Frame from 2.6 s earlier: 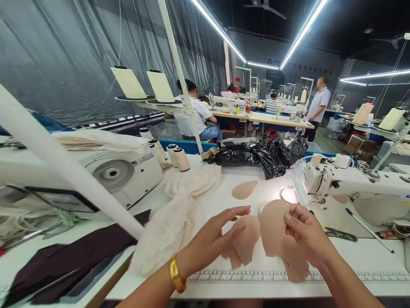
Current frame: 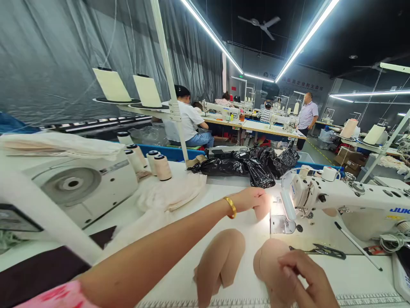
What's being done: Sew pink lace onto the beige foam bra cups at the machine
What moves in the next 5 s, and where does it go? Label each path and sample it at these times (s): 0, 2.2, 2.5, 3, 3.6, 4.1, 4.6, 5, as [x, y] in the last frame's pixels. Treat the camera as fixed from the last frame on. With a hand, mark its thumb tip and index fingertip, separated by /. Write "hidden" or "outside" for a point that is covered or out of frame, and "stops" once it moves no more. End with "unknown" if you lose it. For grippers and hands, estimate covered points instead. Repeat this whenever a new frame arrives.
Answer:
stack of beige foam cup pieces: [273, 267] [273, 267] [273, 267] [273, 267] outside outside outside outside
white marking pen: [357, 246] [350, 232] [339, 227] [365, 286] outside outside outside outside
right hand: [284, 268]/[278, 270] [346, 237]/[341, 229] [348, 233]/[341, 231] [348, 268]/[343, 252] outside outside outside outside

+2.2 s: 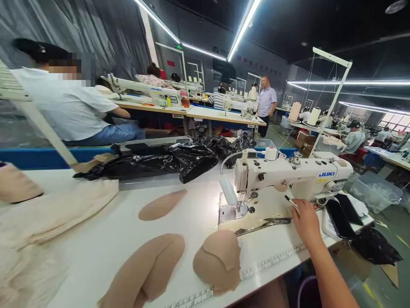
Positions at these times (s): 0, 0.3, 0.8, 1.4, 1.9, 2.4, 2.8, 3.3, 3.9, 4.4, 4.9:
stack of beige foam cup pieces: [218, 259] [218, 259] [218, 259] outside outside outside outside outside outside outside outside
white marking pen: [293, 204] [287, 201] [296, 242] outside outside outside outside outside outside outside outside
right hand: [291, 209]/[287, 203] [294, 205]/[289, 205] [283, 235]/[283, 223] outside outside outside outside outside outside outside outside

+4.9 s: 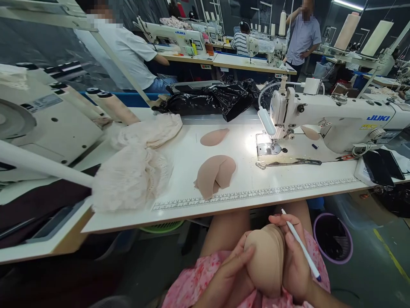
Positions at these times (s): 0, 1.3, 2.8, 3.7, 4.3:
stack of beige foam cup pieces: [265, 260] [254, 254] [251, 254] [252, 252] [253, 249]
white marking pen: [302, 246] [297, 216] [299, 237] [297, 226] [288, 232]
left hand: [255, 247]/[261, 238] [238, 268]/[254, 223] [236, 269]/[249, 224] [238, 267]/[253, 228] [243, 262]/[255, 224]
right hand: [290, 234]/[283, 222] [291, 210]/[285, 224] [284, 238]/[276, 250] [287, 222]/[283, 236] [278, 231]/[274, 246]

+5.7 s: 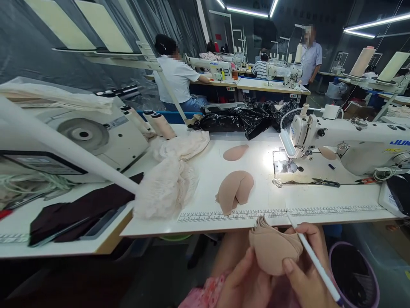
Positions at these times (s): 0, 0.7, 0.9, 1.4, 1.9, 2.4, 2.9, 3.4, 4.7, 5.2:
stack of beige foam cup pieces: [275, 246] [267, 248] [267, 248] [270, 247] [267, 261] [268, 263] [267, 263] [268, 261] [268, 259] [223, 156]
white marking pen: [314, 258] [312, 265] [310, 271] [310, 271] [324, 229] [319, 231] [315, 238] [316, 240] [307, 248] [319, 236]
left hand: [251, 245]/[274, 235] [251, 242]/[256, 217] [254, 245]/[256, 219] [263, 259]/[265, 223] [257, 280]/[262, 230] [260, 281]/[264, 230] [259, 280]/[263, 228] [260, 279]/[268, 232] [265, 278]/[272, 234] [228, 157]/[228, 147]
right hand: [286, 262]/[296, 232] [288, 274]/[296, 241] [288, 268]/[295, 250] [285, 269]/[293, 251] [313, 225]/[309, 235] [308, 226]/[307, 241] [304, 233]/[303, 246] [302, 237]/[302, 250] [293, 250]/[293, 263] [310, 233]/[306, 246]

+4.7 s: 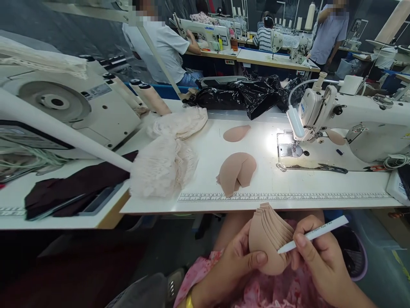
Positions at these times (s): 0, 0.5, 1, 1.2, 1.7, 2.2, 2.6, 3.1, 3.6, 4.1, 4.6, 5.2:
stack of beige foam cup pieces: [270, 240] [223, 135] [233, 131] stops
stack of beige foam cup pieces: [236, 173] [236, 173] [236, 173] [235, 173] [257, 191] [275, 277] [284, 281] [280, 271] [281, 281] [276, 270] [265, 255] [266, 254]
white marking pen: [313, 234] [324, 222] [285, 187] [273, 176] [276, 187] [304, 246] [314, 249] [311, 255] [306, 250] [305, 256] [328, 237] [318, 238]
left hand: [268, 259]/[274, 218] [228, 135]/[228, 125] [234, 137]/[223, 128] [240, 174]/[225, 157] [263, 204]/[264, 177] [264, 265]/[278, 229] [272, 255]/[280, 232] [264, 234]/[278, 219] [270, 234]/[293, 230] [264, 229]/[279, 217] [254, 248]/[260, 214] [255, 244]/[265, 213]
right hand: [299, 236]/[297, 247] [315, 218]/[309, 230] unknown

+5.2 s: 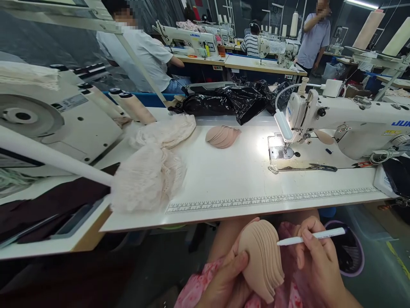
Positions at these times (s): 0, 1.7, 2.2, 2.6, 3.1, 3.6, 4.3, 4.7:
white marking pen: [312, 237] [313, 242] [314, 243] [313, 247] [312, 252] [310, 245] [309, 248] [304, 248]
right hand: [305, 228]/[303, 243] [307, 233]/[303, 248] [308, 236]/[301, 242] unknown

